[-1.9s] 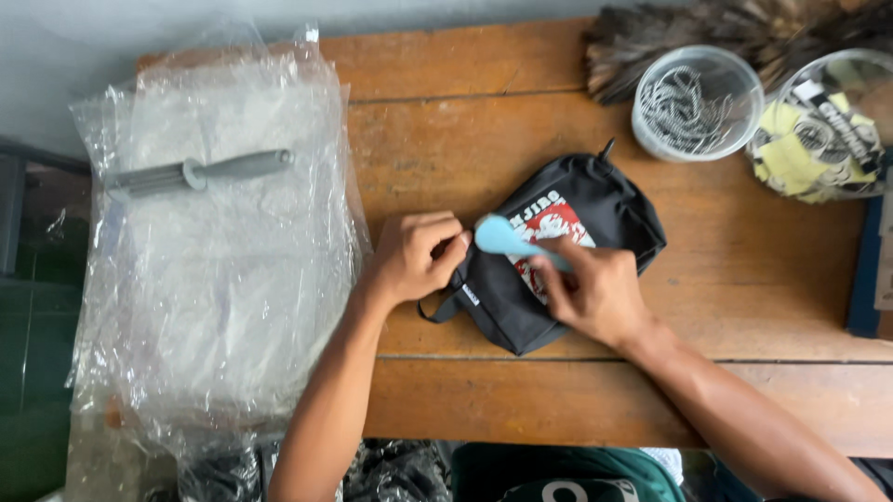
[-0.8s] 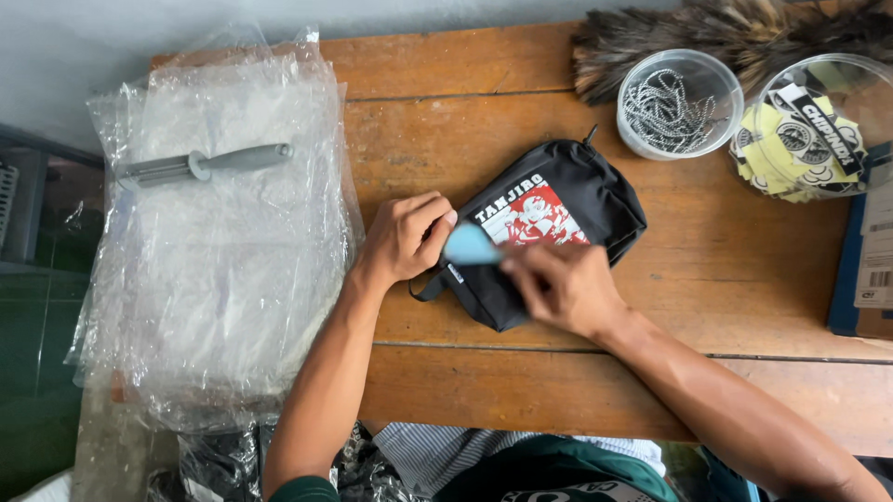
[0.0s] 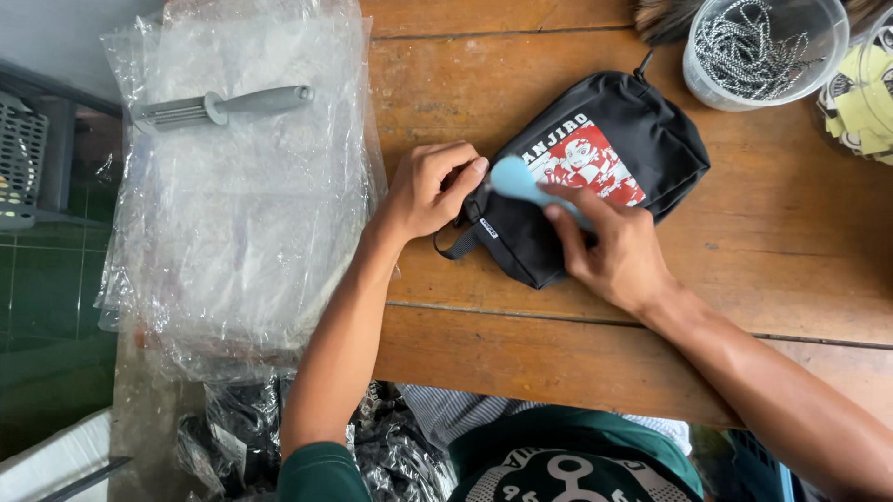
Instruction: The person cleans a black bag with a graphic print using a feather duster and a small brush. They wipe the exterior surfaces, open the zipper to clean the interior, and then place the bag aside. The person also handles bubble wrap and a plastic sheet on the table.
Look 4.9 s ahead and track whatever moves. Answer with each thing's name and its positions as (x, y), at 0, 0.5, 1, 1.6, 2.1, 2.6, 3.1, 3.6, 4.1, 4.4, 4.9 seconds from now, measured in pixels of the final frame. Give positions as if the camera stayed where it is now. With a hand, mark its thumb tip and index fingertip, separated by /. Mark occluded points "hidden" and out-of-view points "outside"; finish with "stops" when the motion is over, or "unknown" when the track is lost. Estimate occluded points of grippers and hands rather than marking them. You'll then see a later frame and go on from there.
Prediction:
black zip pouch with red and white print: (583, 170) (586, 172) (583, 170) (585, 170) (580, 176) (530, 123) (529, 116) (546, 136) (548, 135) (545, 142) (553, 121)
small light blue brush: (534, 190) (537, 259) (542, 226) (543, 256) (677, 106) (590, 173) (602, 170) (636, 141) (737, 98) (677, 121) (592, 189)
left hand: (481, 156)/(469, 183) (484, 160)/(478, 179) (487, 166)/(473, 185) (487, 167)/(465, 190) (589, 272)/(570, 213) (518, 190)/(523, 180) (502, 168)/(505, 168) (485, 166)/(492, 181) (488, 169)/(489, 184) (491, 171)/(495, 184) (546, 214)/(532, 195)
right hand: (550, 214)/(536, 201) (563, 251)/(545, 245) (576, 237)/(560, 221) (568, 252)/(557, 242) (704, 141)/(707, 137) (619, 196)/(625, 191) (616, 198)/(629, 190) (650, 169)/(672, 173) (729, 140)/(741, 145) (689, 159)/(699, 162) (539, 219)/(568, 216)

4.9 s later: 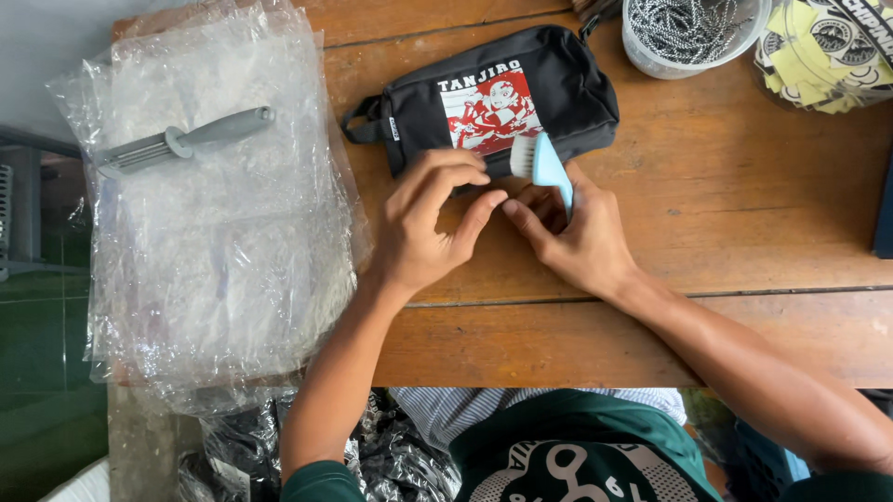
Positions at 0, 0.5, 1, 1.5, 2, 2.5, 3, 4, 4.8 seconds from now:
black zip pouch with red and white print: (495, 105) (523, 118) (545, 113) (543, 104) (533, 113) (519, 147) (522, 147) (514, 132) (535, 153)
small light blue brush: (550, 170) (555, 163) (582, 161) (518, 221) (519, 202) (596, 119) (647, 83) (528, 196) (478, 253)
left hand: (501, 196)/(486, 180) (459, 203)/(465, 195) (500, 206)/(497, 200) (477, 186)/(476, 197) (447, 180)/(443, 202) (445, 203)/(427, 216) (449, 209)/(435, 218) (379, 155)/(415, 188) (385, 167)/(441, 199)
right hand: (502, 206)/(531, 200) (499, 212)/(528, 206) (505, 222)/(548, 213) (535, 231)/(555, 226) (536, 205)/(562, 198) (597, 137)/(626, 158) (639, 107)/(669, 135) (546, 200)/(574, 196) (506, 259)/(539, 246)

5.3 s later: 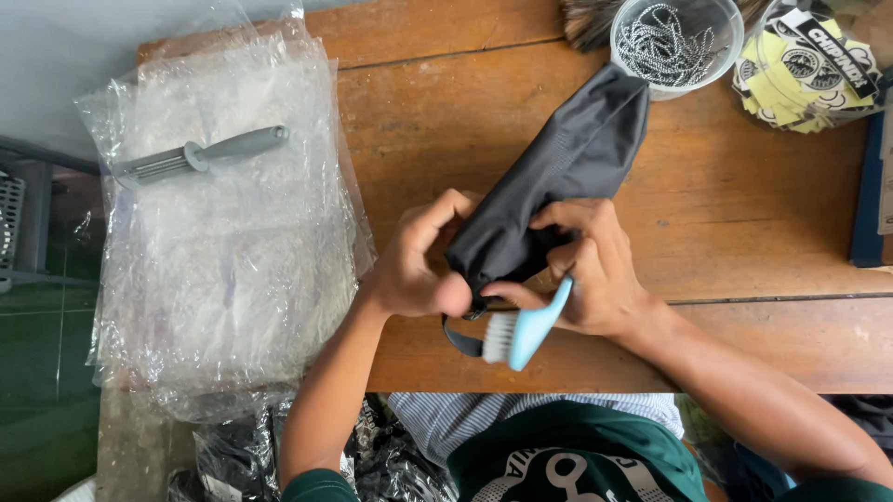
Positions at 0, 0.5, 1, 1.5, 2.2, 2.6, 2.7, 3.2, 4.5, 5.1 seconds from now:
black zip pouch with red and white print: (555, 179) (553, 174) (555, 169) (558, 157) (592, 177) (517, 204) (508, 198) (496, 159) (438, 125) (450, 127)
small light blue brush: (534, 325) (567, 352) (595, 329) (602, 294) (691, 305) (693, 294) (646, 282) (594, 230) (577, 167) (563, 166)
left hand: (475, 281)/(479, 232) (496, 309)/(472, 259) (480, 263)/(459, 223) (484, 246)/(457, 199) (492, 279)/(478, 209) (462, 272)/(418, 187) (468, 251)/(403, 185) (438, 210)/(423, 208) (444, 206)/(459, 196) (453, 200)/(450, 202)
right hand: (504, 284)/(565, 268) (524, 250)/(572, 292) (525, 244)/(583, 283) (522, 237)/(586, 267) (588, 214)/(652, 260) (549, 255)/(628, 279) (539, 247)/(614, 267) (527, 256)/(567, 231) (577, 205)/(588, 217) (574, 199)/(581, 200)

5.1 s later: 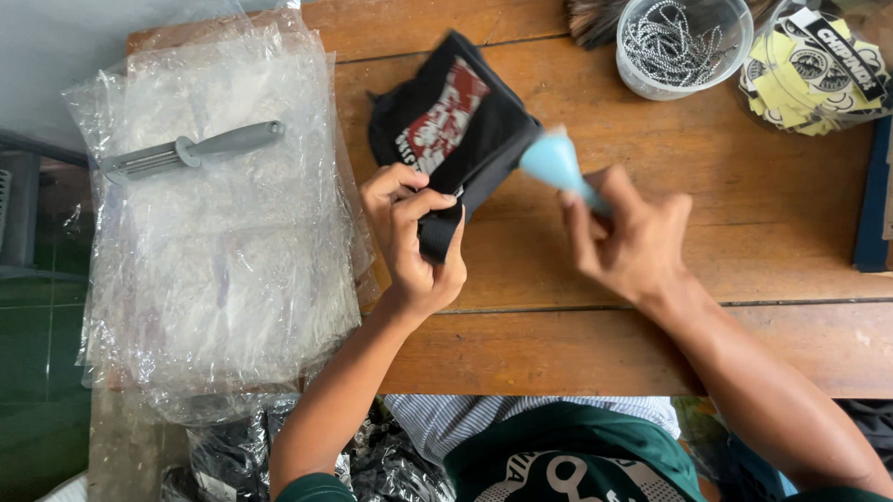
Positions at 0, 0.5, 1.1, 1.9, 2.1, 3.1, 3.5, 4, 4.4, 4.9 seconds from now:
black zip pouch with red and white print: (449, 128) (469, 130) (482, 123) (520, 223) (521, 259) (536, 157) (497, 212) (486, 179) (483, 169) (476, 149)
small light blue brush: (564, 169) (610, 135) (558, 187) (514, 212) (557, 156) (708, 118) (595, 311) (662, 280) (660, 280) (632, 265)
left hand: (451, 203)/(448, 205) (455, 212)/(479, 214) (484, 221)/(492, 220) (473, 224)/(466, 189) (472, 239)/(479, 213) (439, 193)/(434, 180) (426, 253)/(393, 229) (464, 236)/(414, 241) (477, 273)/(452, 210) (362, 298)/(411, 212)
right hand: (574, 202)/(581, 203) (623, 159)/(622, 187) (580, 190)/(594, 191) (535, 224)/(551, 223) (574, 173)/(577, 159) (607, 165)/(656, 166) (584, 240)/(588, 233) (572, 212)/(634, 238) (562, 203)/(631, 240) (552, 186)/(620, 234)

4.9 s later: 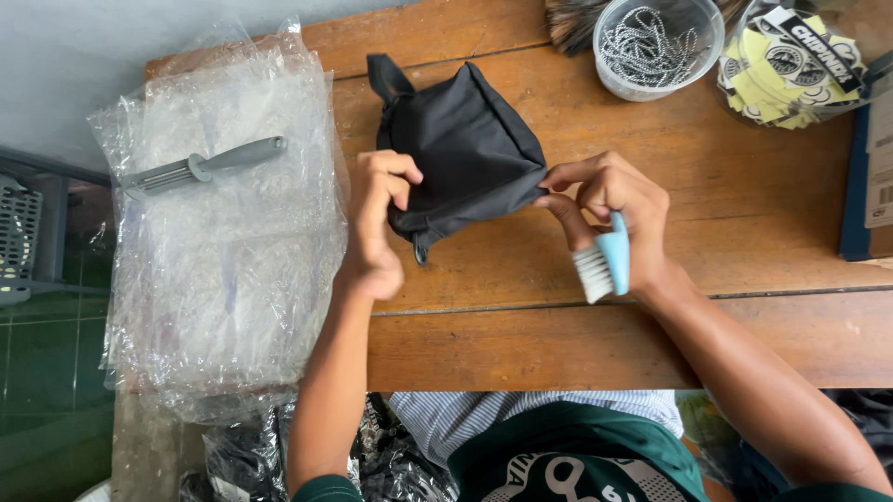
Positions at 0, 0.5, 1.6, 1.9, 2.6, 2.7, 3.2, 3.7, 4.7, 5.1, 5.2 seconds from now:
black zip pouch with red and white print: (458, 153) (440, 133) (472, 121) (468, 126) (449, 119) (446, 120) (447, 123) (414, 132) (436, 139) (438, 139) (430, 141)
small light blue brush: (611, 258) (557, 299) (615, 185) (583, 191) (531, 185) (537, 196) (496, 209) (546, 171) (491, 227) (496, 217) (525, 184)
left hand: (354, 294)/(403, 215) (484, 211)/(479, 214) (491, 208)/(473, 208) (476, 200)/(458, 207) (440, 193)/(448, 199) (435, 192)/(446, 195) (434, 189)/(452, 193) (427, 183)/(442, 192) (436, 188)/(449, 210) (429, 184)/(443, 208) (424, 182)/(441, 204)
right hand: (533, 186)/(599, 229) (514, 211)/(564, 252) (517, 198)/(573, 213) (502, 212)/(561, 225) (538, 208)/(571, 200) (536, 227)/(571, 219) (516, 219)/(544, 210) (543, 204)/(568, 194) (501, 238)/(538, 226) (508, 227)/(546, 222) (526, 206)/(564, 207)

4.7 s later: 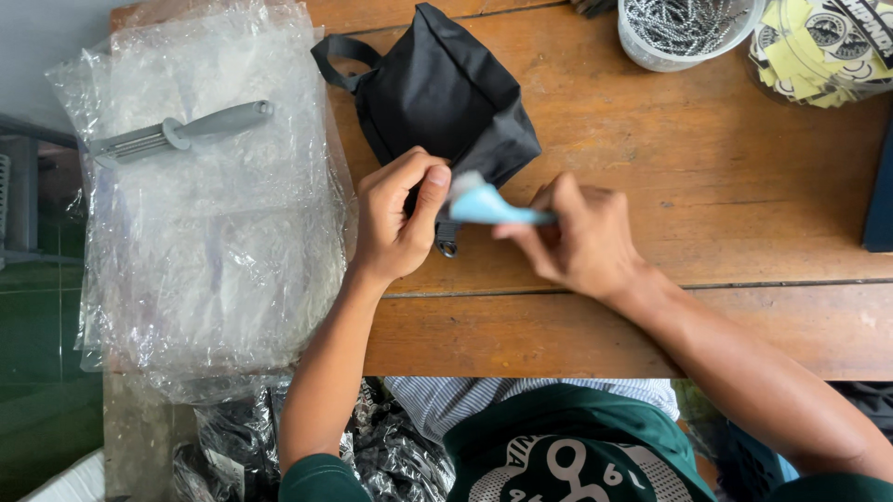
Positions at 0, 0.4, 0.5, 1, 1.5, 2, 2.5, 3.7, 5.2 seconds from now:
black zip pouch with red and white print: (440, 106) (441, 106) (432, 109) (429, 104) (422, 98) (433, 93) (450, 95) (496, 184) (503, 161)
small light blue brush: (495, 206) (501, 196) (536, 159) (508, 196) (510, 178) (527, 186) (525, 162) (456, 178) (536, 70)
left hand: (438, 162)/(451, 187) (430, 158)/(445, 185) (425, 155)/(443, 180) (417, 153)/(433, 183) (395, 150)/(414, 178) (411, 151)/(421, 162) (478, 172)/(472, 170) (422, 171)/(430, 175) (431, 167)/(424, 184)
right hand: (506, 218)/(546, 206) (515, 206)/(556, 202) (536, 184)/(577, 186) (518, 205)/(559, 202) (520, 195)/(564, 193) (528, 206)/(566, 195) (533, 176)/(569, 183) (467, 168)/(472, 152) (563, 75)/(557, 66)

